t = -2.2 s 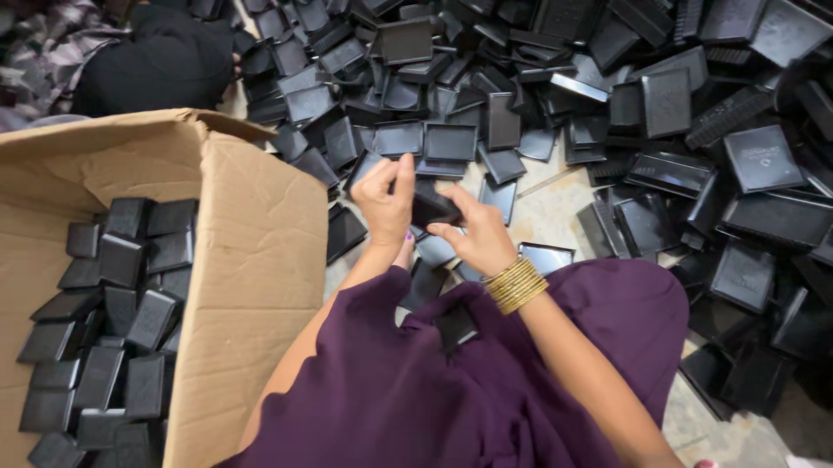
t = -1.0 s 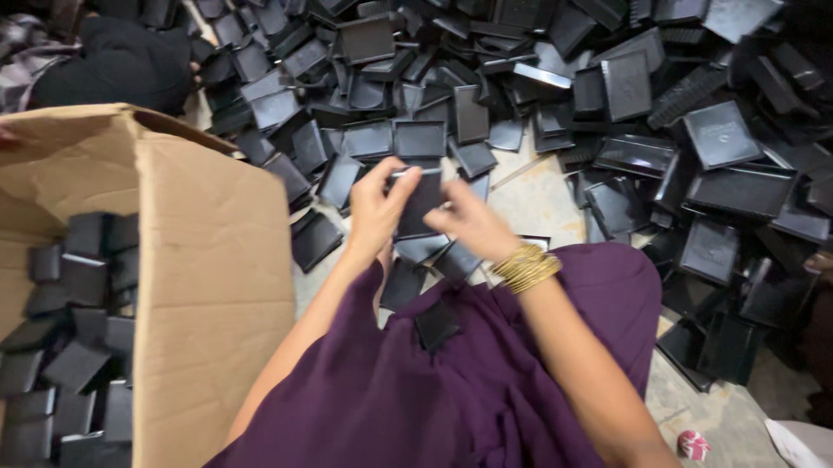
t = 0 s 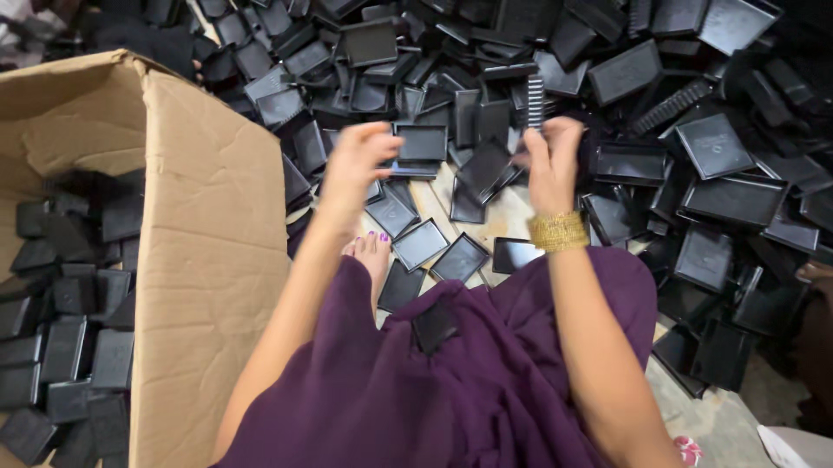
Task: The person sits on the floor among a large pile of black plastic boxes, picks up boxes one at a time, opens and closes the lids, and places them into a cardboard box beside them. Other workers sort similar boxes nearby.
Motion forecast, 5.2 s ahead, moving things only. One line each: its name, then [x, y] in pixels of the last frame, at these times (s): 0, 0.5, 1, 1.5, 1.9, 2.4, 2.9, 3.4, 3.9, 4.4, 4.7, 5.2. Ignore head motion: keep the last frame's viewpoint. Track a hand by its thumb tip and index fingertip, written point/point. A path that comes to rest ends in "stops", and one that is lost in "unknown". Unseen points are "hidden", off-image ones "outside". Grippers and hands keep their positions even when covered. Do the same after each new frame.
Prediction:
black ribbed plastic box: [534, 104] [332, 164] [335, 141] [367, 180] [379, 192] [405, 197] [394, 214] hidden hidden hidden hidden hidden
black plastic lid: hidden hidden [445, 223] [447, 179] [400, 188] hidden hidden hidden hidden hidden hidden hidden
black ribbed plastic box: hidden [483, 186] [483, 186] [483, 186] [483, 186] [483, 186] [483, 186] [483, 186] [483, 186] [492, 188] [403, 218] [373, 214]
black plastic lid: hidden hidden hidden hidden hidden hidden hidden hidden [477, 250] [477, 250] [477, 250] [443, 230]
black plastic lid: [433, 325] [433, 325] [433, 325] [433, 325] [433, 325] [433, 325] [433, 325] [433, 325] [433, 291] [442, 292] stops
left hand: [378, 141]/[382, 129] [320, 182]/[352, 161] [333, 182]/[344, 158] [327, 180]/[349, 147] [368, 183]/[373, 152] [380, 187]/[387, 179] [364, 194]/[352, 206] [92, 247]/[118, 208] [276, 167]/[284, 160] [436, 214]/[441, 219] [398, 186]/[435, 196] [362, 186]/[395, 177]
right hand: [526, 133]/[538, 125] [425, 266]/[420, 253] [462, 199]/[468, 189] [438, 212]/[457, 182] [398, 227]/[412, 176] [417, 230]/[426, 175] [422, 234]/[422, 216] [439, 263]/[439, 263] [435, 322]/[425, 275] [524, 159]/[523, 151] [451, 201]/[444, 184] [458, 241]/[457, 234]

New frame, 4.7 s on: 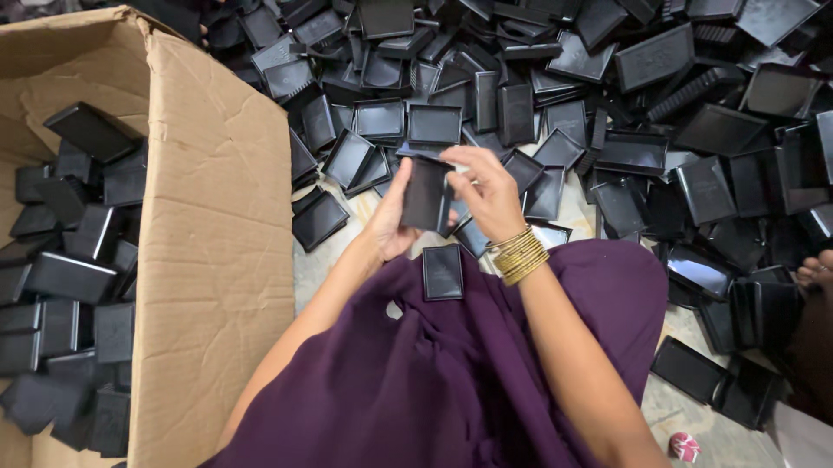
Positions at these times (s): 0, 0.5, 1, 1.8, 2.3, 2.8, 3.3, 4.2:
black ribbed plastic box: [427, 192] [394, 186] [407, 192] [403, 193] [397, 194] [292, 160] hidden hidden
black plastic lid: [471, 235] [444, 208] [418, 195] [412, 192] hidden hidden hidden hidden
black plastic lid: [442, 272] [442, 272] [442, 272] [442, 272] [442, 272] [442, 272] [442, 272] [441, 187]
black ribbed plastic box: [521, 172] [521, 172] [521, 172] [521, 172] [521, 172] [521, 172] [468, 164] [406, 186]
left hand: [402, 160]/[440, 173] [365, 158]/[400, 150] [420, 184]/[414, 160] [379, 165]/[406, 146] [392, 167]/[372, 188] [392, 216]/[390, 204] [383, 185]/[393, 173] [382, 156]/[398, 129]
right hand: [456, 179]/[451, 161] [459, 220]/[458, 214] [443, 184]/[450, 172] [400, 216]/[417, 164] [411, 220]/[414, 186] [446, 200]/[444, 180] [475, 197]/[474, 185] [443, 192]/[455, 149]

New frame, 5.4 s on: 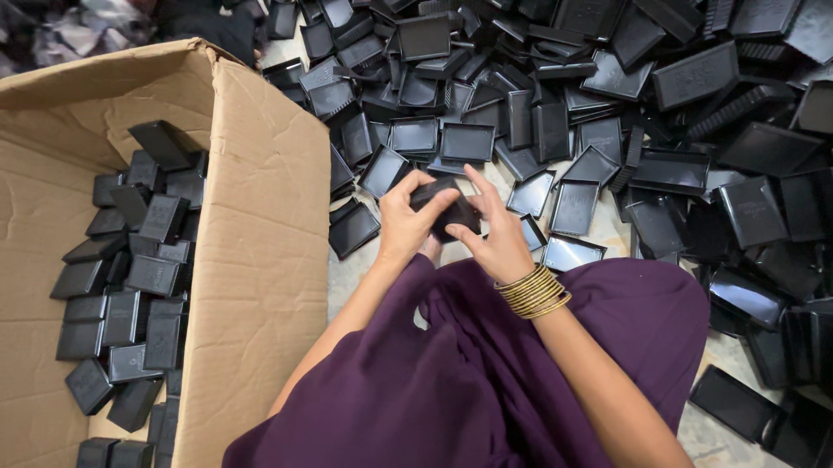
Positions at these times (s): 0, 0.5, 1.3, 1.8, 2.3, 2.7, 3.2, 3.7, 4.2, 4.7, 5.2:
black ribbed plastic box: [445, 211] [405, 203] hidden hidden hidden hidden hidden hidden hidden hidden hidden
black ribbed plastic box: [574, 207] [574, 207] [574, 207] [574, 207] [480, 222] [458, 206] [438, 194] [434, 193] [436, 194] [445, 194] [451, 198]
black plastic lid: hidden hidden hidden hidden hidden hidden [505, 195] [494, 176] [454, 183] hidden hidden
left hand: [448, 191]/[437, 189] [382, 165]/[368, 177] [455, 234]/[460, 217] [473, 214]/[469, 201] [472, 195]/[481, 182] [442, 179]/[474, 187] [416, 166]/[436, 160] [409, 169]/[427, 146] [418, 169]/[432, 146] [423, 173]/[438, 150] [442, 178]/[423, 190]
right hand: [448, 232]/[464, 176] [446, 271]/[457, 226] [454, 420]/[444, 380] [531, 259]/[549, 247] [510, 203]/[508, 190] [552, 165]/[570, 169] [530, 181]/[538, 174] [488, 205]/[504, 170] [454, 215]/[466, 171] [444, 225]/[461, 176] [463, 215]/[470, 194]

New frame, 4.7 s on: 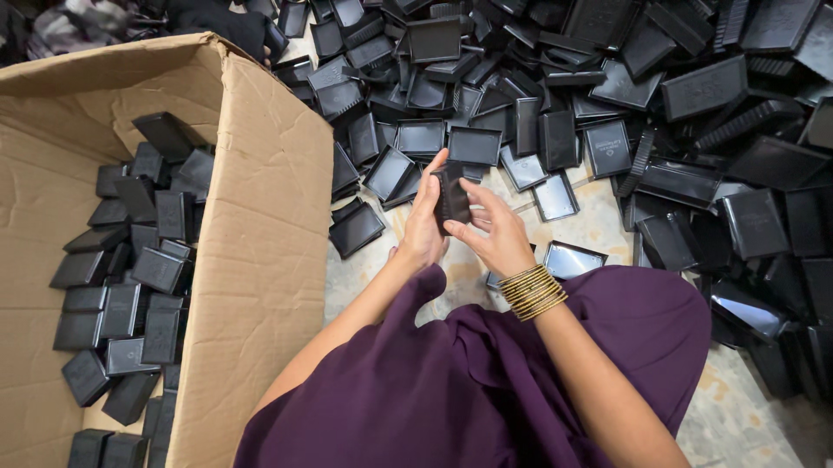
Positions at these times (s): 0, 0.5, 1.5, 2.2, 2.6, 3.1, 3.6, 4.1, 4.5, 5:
black ribbed plastic box: hidden hidden [645, 175] [556, 159] [478, 188] [476, 196] [478, 199] [478, 200] [434, 205] hidden
black plastic lid: hidden hidden hidden [556, 207] [505, 246] [501, 188] [485, 199] hidden hidden hidden
left hand: [428, 176]/[444, 153] [447, 182]/[428, 193] [453, 264]/[455, 250] [500, 154]/[488, 138] [487, 179]/[474, 158] [455, 162]/[470, 143] [460, 172]/[475, 143] [470, 179]/[455, 191] [394, 181]/[391, 180] [225, 188]/[250, 158]
right hand: [448, 229]/[466, 180] [467, 219]/[474, 198] [643, 187]/[657, 176] [547, 180]/[566, 168] [505, 220]/[496, 199] [492, 208]/[517, 185] [473, 227]/[493, 174] [487, 223]/[496, 191] [490, 224]/[498, 198] [714, 152]/[787, 120]

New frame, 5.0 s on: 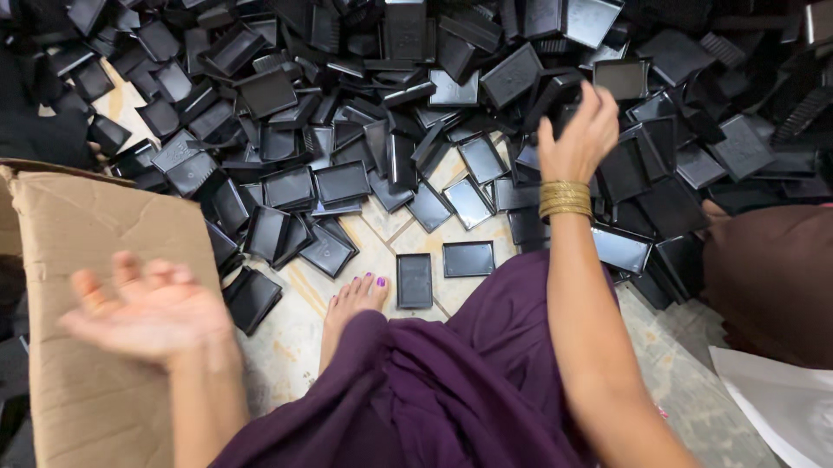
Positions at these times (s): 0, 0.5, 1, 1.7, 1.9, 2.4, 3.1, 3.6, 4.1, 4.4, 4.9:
black ribbed plastic box: [562, 104] [461, 123] [325, 238] [345, 246] [340, 244] [349, 235] [356, 241] [413, 255] [517, 342] [538, 224] [352, 207]
black embossed plastic lid: hidden hidden hidden [380, 219] [360, 224] [355, 230] hidden hidden hidden hidden hidden
left hand: [66, 318]/[93, 274] [304, 198]/[313, 193] [287, 223]/[307, 206] [316, 222]/[335, 211] [341, 222]/[340, 205] [311, 222]/[335, 199] [327, 219]/[330, 227] [344, 235]/[353, 210] [344, 224]/[348, 220] [382, 235]/[391, 229] [337, 207]/[336, 216]
right hand: [544, 126]/[581, 87] [449, 149]/[466, 135] [406, 224]/[404, 212] [407, 215]/[398, 214] [371, 240]/[373, 204] [358, 263]/[363, 205] [363, 257]/[365, 231] [426, 265]/[416, 219] [529, 362]/[510, 324] [550, 213]/[519, 213] [381, 222]/[373, 207]

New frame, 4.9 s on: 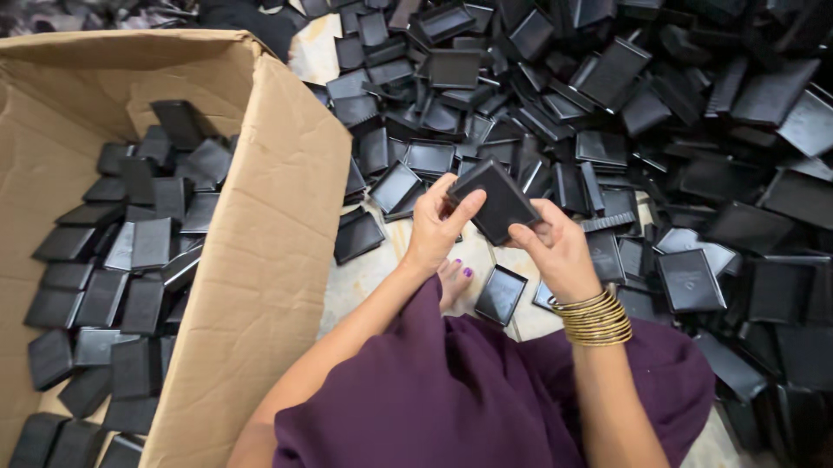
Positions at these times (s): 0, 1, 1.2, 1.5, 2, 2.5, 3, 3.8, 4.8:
black ribbed plastic box: [607, 222] [619, 210] [540, 244] [482, 232] [479, 229] [473, 221] [480, 224] [378, 185] hidden
left hand: [483, 196]/[475, 203] [373, 146]/[393, 138] [507, 209]/[525, 217] [458, 199]/[490, 201] [452, 197]/[480, 192] [450, 196]/[470, 179] [461, 204]/[482, 185] [456, 259]/[442, 245] [514, 237]/[513, 218]
right hand: [514, 228]/[508, 210] [618, 218]/[619, 206] [555, 229]/[561, 214] [575, 200]/[600, 185] [547, 195]/[563, 201] [470, 239]/[497, 195] [461, 250]/[494, 192] [519, 223]/[534, 201] [522, 252]/[562, 220]

